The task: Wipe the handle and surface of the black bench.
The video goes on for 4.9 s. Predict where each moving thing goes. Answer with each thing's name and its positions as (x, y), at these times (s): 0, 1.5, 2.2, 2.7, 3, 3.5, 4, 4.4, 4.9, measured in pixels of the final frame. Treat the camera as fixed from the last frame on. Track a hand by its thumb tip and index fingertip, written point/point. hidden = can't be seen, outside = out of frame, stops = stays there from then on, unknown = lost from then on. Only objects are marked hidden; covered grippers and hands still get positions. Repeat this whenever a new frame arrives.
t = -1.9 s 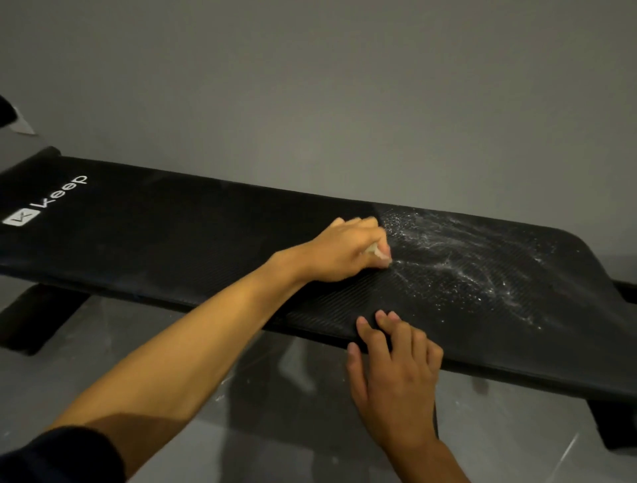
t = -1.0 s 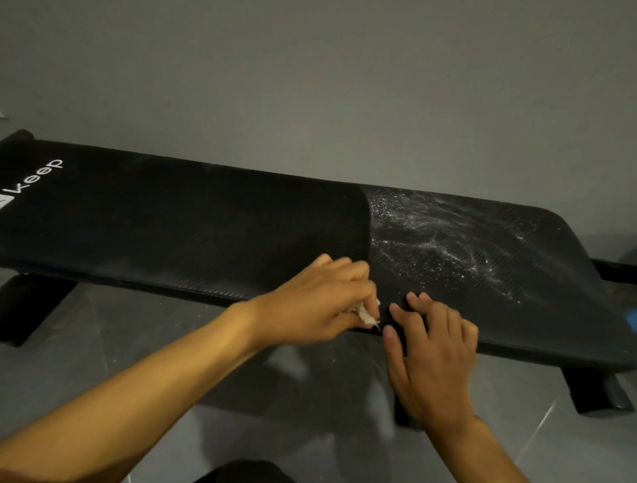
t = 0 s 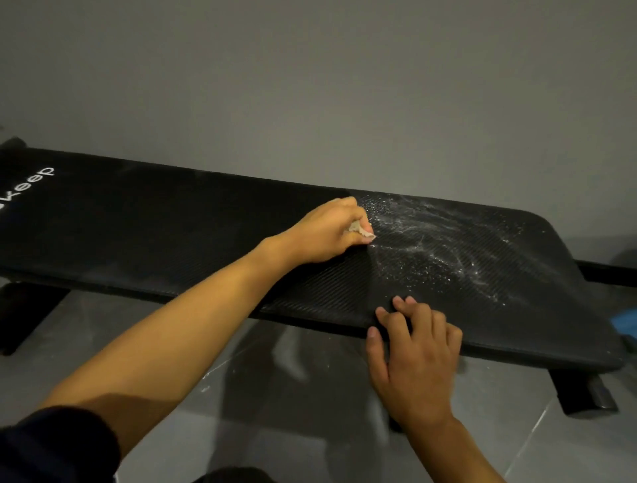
crumpled off-white cleaning cloth: (359, 229) (358, 183) (362, 225) (367, 226) (372, 267) (370, 287) (393, 264) (380, 222) (376, 197)
left hand: (370, 241)/(370, 235) (372, 194)/(369, 191) (369, 236)/(376, 232) (377, 235)/(381, 231) (379, 276)/(386, 272) (378, 295)/(387, 290) (395, 271)/(400, 262) (391, 231)/(391, 225) (385, 206)/(385, 203)

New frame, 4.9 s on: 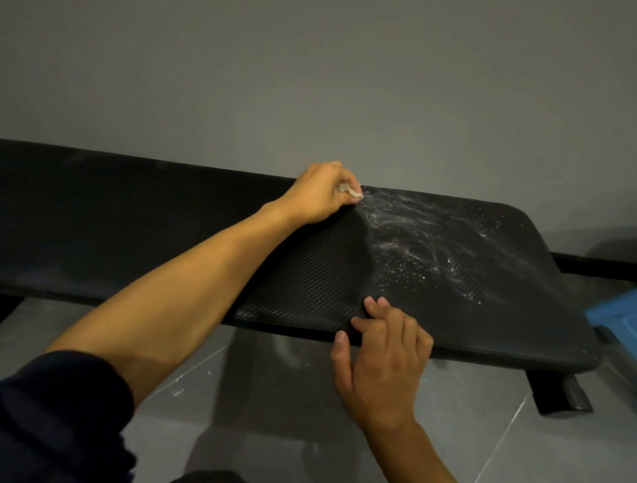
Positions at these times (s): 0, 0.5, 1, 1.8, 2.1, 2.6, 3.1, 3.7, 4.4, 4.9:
crumpled off-white cleaning cloth: (349, 190) (355, 196) (359, 185) (363, 228) (372, 251) (367, 243) (373, 286) (377, 274) (385, 239) (395, 256)
left hand: (359, 200)/(359, 197) (362, 207)/(365, 202) (369, 197)/(371, 192) (375, 240)/(381, 233) (383, 263)/(391, 257) (381, 258)/(386, 249) (380, 297)/(391, 291) (381, 285)/(390, 266) (393, 251)/(398, 238) (402, 267)/(411, 253)
right hand: (342, 327)/(357, 320) (340, 329)/(356, 320) (340, 326)/(355, 318) (341, 329)/(355, 322) (343, 329)/(357, 322) (342, 328)/(356, 322) (422, 336)/(429, 310) (407, 334)/(425, 317) stops

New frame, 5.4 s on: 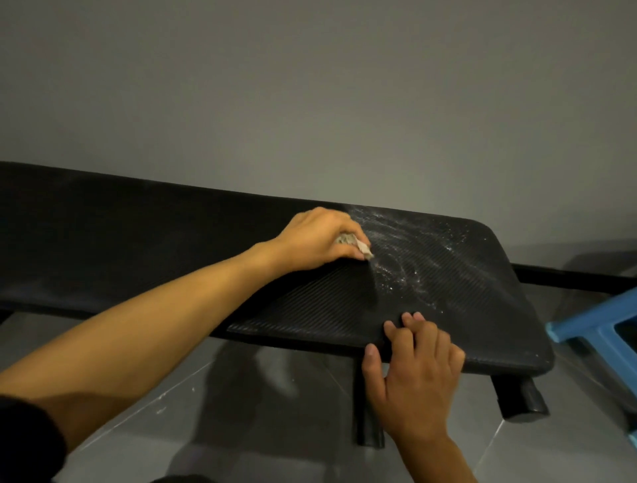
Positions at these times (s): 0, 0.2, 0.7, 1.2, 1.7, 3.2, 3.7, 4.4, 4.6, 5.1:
crumpled off-white cleaning cloth: (355, 243) (355, 232) (361, 242) (360, 239) (342, 198) (362, 220) (361, 207) (378, 270) (385, 282) (373, 281)
left hand: (364, 253)/(369, 242) (362, 241)/(368, 233) (363, 250)/(374, 244) (364, 247)/(372, 239) (351, 204)/(349, 197) (367, 225)/(369, 224) (368, 211)/(370, 209) (373, 271)/(384, 266) (379, 281)/(388, 275) (368, 278)/(376, 276)

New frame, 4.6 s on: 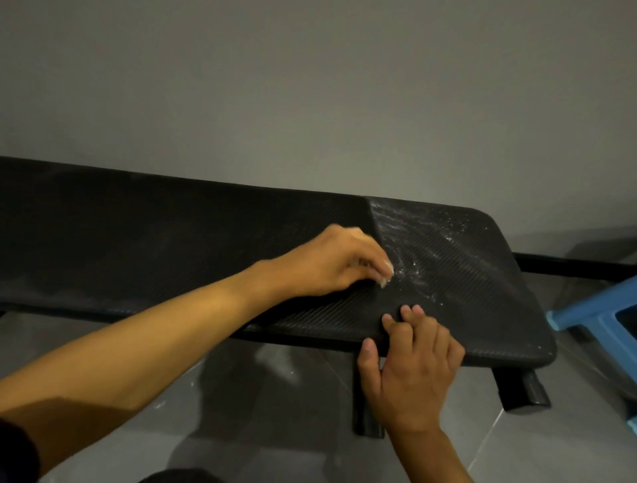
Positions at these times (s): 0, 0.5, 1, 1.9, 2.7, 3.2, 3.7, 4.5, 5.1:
crumpled off-white cleaning cloth: (383, 274) (370, 273) (367, 321) (380, 231) (366, 201) (397, 216) (406, 233) (409, 260) (422, 332)
left hand: (376, 273)/(386, 267) (365, 271)/(373, 268) (363, 323)/(377, 316) (384, 238)/(386, 232) (376, 206)/(376, 201) (401, 225)/(406, 221) (406, 238)/(413, 234) (415, 266)/(421, 260) (421, 342)/(434, 335)
right hand: (370, 333)/(389, 319) (369, 334)/(389, 319) (370, 332)/(390, 318) (369, 333)/(391, 321) (367, 334)/(388, 320) (371, 332)/(387, 321) (372, 329)/(388, 319) (369, 336)/(388, 320) (442, 349)/(458, 321)

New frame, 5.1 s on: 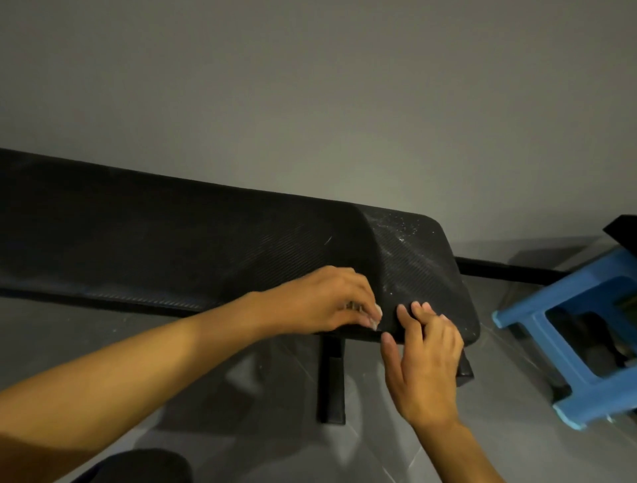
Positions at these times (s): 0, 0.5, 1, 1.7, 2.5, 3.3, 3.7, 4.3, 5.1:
crumpled off-white cleaning cloth: (372, 316) (365, 250) (391, 277) (367, 212) (386, 206) (411, 217) (424, 221) (456, 268) (479, 317)
left hand: (371, 324)/(381, 318) (376, 258)/(378, 252) (394, 282)/(400, 275) (374, 218)/(375, 211) (393, 211)/(396, 206) (406, 225)/(415, 224) (419, 224)/(429, 222) (444, 265)/(458, 266) (464, 312)/(481, 317)

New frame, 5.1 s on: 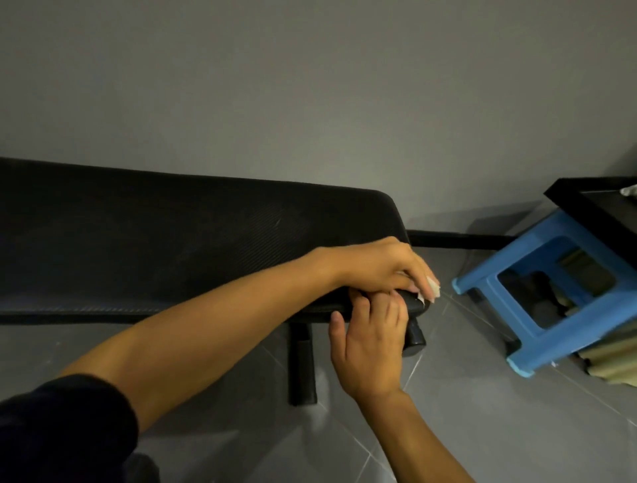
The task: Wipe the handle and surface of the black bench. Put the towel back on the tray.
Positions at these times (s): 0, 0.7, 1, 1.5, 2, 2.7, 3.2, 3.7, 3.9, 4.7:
crumpled off-white cleaning cloth: (430, 290) (367, 278) (372, 256) (340, 251) (349, 284) (336, 286) (265, 217) (297, 249) (300, 248) hidden
left hand: (416, 286)/(433, 289) (355, 297)/(364, 248) (309, 304)/(323, 267) (306, 307)/(320, 269) (305, 309)/(318, 268) (304, 311)/(316, 268) (262, 314)/(275, 264) (266, 314)/(276, 263) (263, 293)/(274, 263) unknown
right hand: (340, 307)/(356, 297) (345, 302)/(364, 263) (358, 263)/(369, 257) (328, 265)/(334, 249) (339, 304)/(345, 270) (323, 302)/(331, 270) (260, 233)/(272, 228) (279, 263)/(297, 245) (287, 251)/(328, 213) unknown

